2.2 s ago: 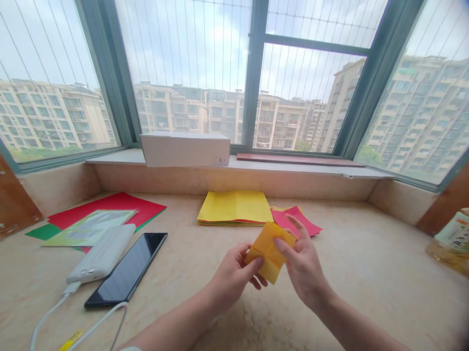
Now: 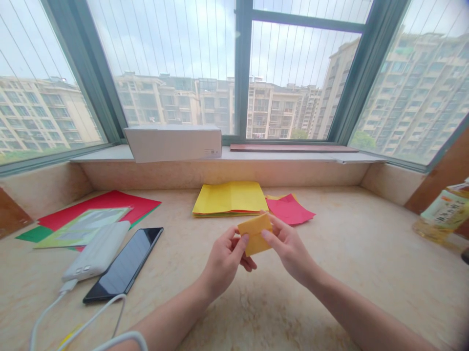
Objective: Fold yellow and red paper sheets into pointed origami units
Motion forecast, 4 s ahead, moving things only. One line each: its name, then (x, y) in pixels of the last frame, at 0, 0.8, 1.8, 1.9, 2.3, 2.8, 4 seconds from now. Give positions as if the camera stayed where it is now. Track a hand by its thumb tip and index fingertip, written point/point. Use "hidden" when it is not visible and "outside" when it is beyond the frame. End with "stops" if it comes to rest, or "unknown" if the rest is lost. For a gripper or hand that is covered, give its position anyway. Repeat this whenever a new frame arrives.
golden-yellow folded origami paper: (256, 235) (253, 241) (249, 247) (247, 247) (251, 255) (247, 255) (245, 239)
left hand: (253, 234)/(252, 237) (249, 233)/(245, 231) (254, 242)/(251, 257) (254, 242)/(252, 259) (252, 245)/(253, 274) (246, 238)/(244, 267) (256, 246)/(254, 239)
right hand: (264, 229)/(258, 210) (262, 234)/(252, 236) (255, 236)/(253, 251) (254, 238)/(254, 253) (255, 245)/(260, 269) (250, 246)/(250, 265) (252, 245)/(246, 232)

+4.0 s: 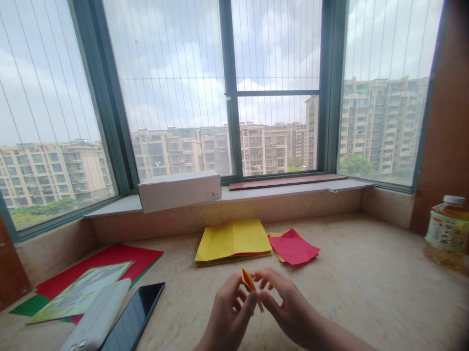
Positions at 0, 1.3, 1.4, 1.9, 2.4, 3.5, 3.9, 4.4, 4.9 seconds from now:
golden-yellow folded origami paper: (251, 287) (253, 286) (248, 283) (251, 285) (261, 295) (265, 318) (264, 326) (269, 330) (265, 326)
left hand: (261, 294)/(260, 286) (242, 270)/(247, 260) (235, 265)/(241, 257) (240, 269)/(240, 269) (253, 288)/(249, 283) (268, 305)/(266, 321) (265, 303)/(261, 325) (266, 305)/(260, 331) (258, 303)/(262, 323)
right hand: (257, 294)/(251, 278) (264, 287)/(255, 271) (264, 290)/(254, 278) (267, 279)/(260, 272) (269, 282)/(263, 277) (266, 289)/(259, 288) (268, 292)/(260, 293) (263, 295)/(262, 299) (268, 292)/(263, 292)

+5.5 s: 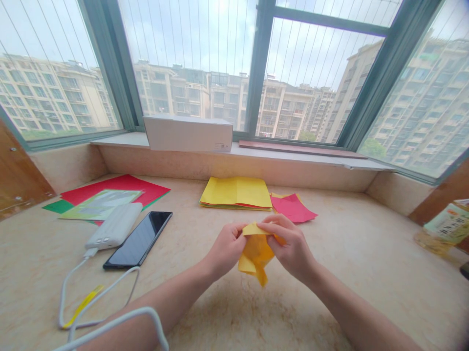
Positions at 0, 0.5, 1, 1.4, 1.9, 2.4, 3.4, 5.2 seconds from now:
golden-yellow folded origami paper: (256, 252) (256, 256) (258, 237) (260, 233) (261, 242) (267, 256) (252, 246) (259, 257)
left hand: (260, 232)/(261, 241) (258, 237)/(262, 228) (254, 223)/(250, 214) (255, 226)/(251, 212) (260, 234)/(259, 240) (266, 248)/(273, 252) (163, 231)/(151, 220) (254, 244)/(257, 244)
right hand: (269, 234)/(257, 227) (267, 235)/(254, 226) (269, 224)/(264, 219) (270, 221)/(267, 216) (265, 232)/(259, 228) (259, 237)/(256, 230) (264, 235)/(257, 231) (263, 243)/(259, 232)

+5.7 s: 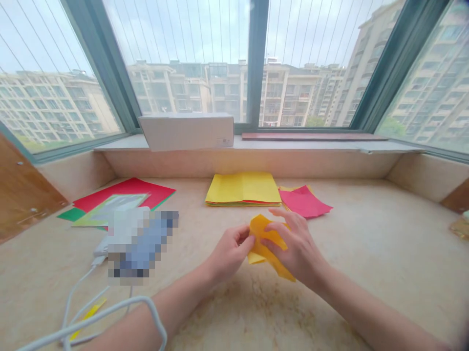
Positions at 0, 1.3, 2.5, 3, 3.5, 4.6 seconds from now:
golden-yellow folded origami paper: (267, 246) (267, 248) (260, 255) (269, 247) (276, 248) (271, 262)
left hand: (261, 237)/(269, 234) (268, 243)/(273, 243) (256, 237)/(263, 235) (252, 228)/(269, 230) (266, 240)/(261, 242) (270, 246)/(273, 231)
right hand: (267, 238)/(266, 229) (271, 238)/(267, 242) (272, 243)/(258, 235) (272, 240)/(258, 232) (278, 223)/(276, 213) (272, 231)/(267, 227)

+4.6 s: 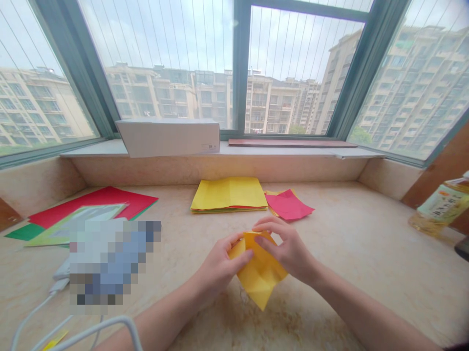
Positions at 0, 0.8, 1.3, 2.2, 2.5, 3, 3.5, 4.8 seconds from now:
golden-yellow folded origami paper: (259, 268) (253, 262) (254, 260) (258, 260) (260, 263) (265, 264) (263, 256) (264, 250)
left hand: (257, 251)/(260, 236) (242, 232)/(256, 237) (249, 239)/(255, 229) (249, 240)/(252, 227) (251, 241)/(252, 226) (251, 243)/(255, 238) (255, 252)/(253, 228) (252, 249)/(252, 225)
right hand: (259, 236)/(254, 232) (257, 243)/(245, 237) (256, 250)/(246, 238) (258, 246)/(249, 231) (262, 234)/(255, 234) (267, 224)/(261, 220) (266, 228)/(261, 216) (269, 220)/(269, 220)

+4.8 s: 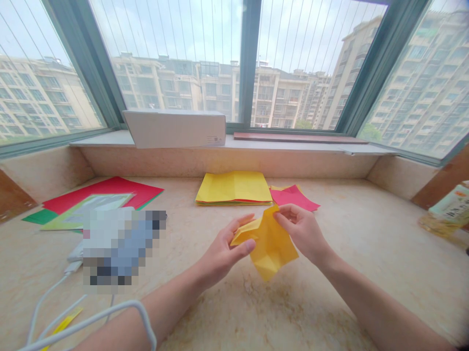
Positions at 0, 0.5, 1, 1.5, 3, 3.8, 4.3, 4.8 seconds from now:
golden-yellow folded origami paper: (268, 243) (262, 243) (255, 249) (263, 245) (268, 260) (266, 250) (258, 247) (259, 253)
left hand: (257, 241)/(257, 218) (249, 227)/(250, 218) (248, 227)/(251, 219) (258, 241)/(256, 218) (258, 236)/(258, 229) (248, 227)/(254, 227) (250, 227)/(248, 220) (252, 231)/(251, 224)
right hand: (274, 213)/(273, 214) (271, 218)/(269, 220) (263, 231)/(256, 228) (265, 228)/(265, 211) (262, 232)/(258, 224) (261, 237)/(257, 236) (267, 231)/(257, 227) (261, 232)/(257, 223)

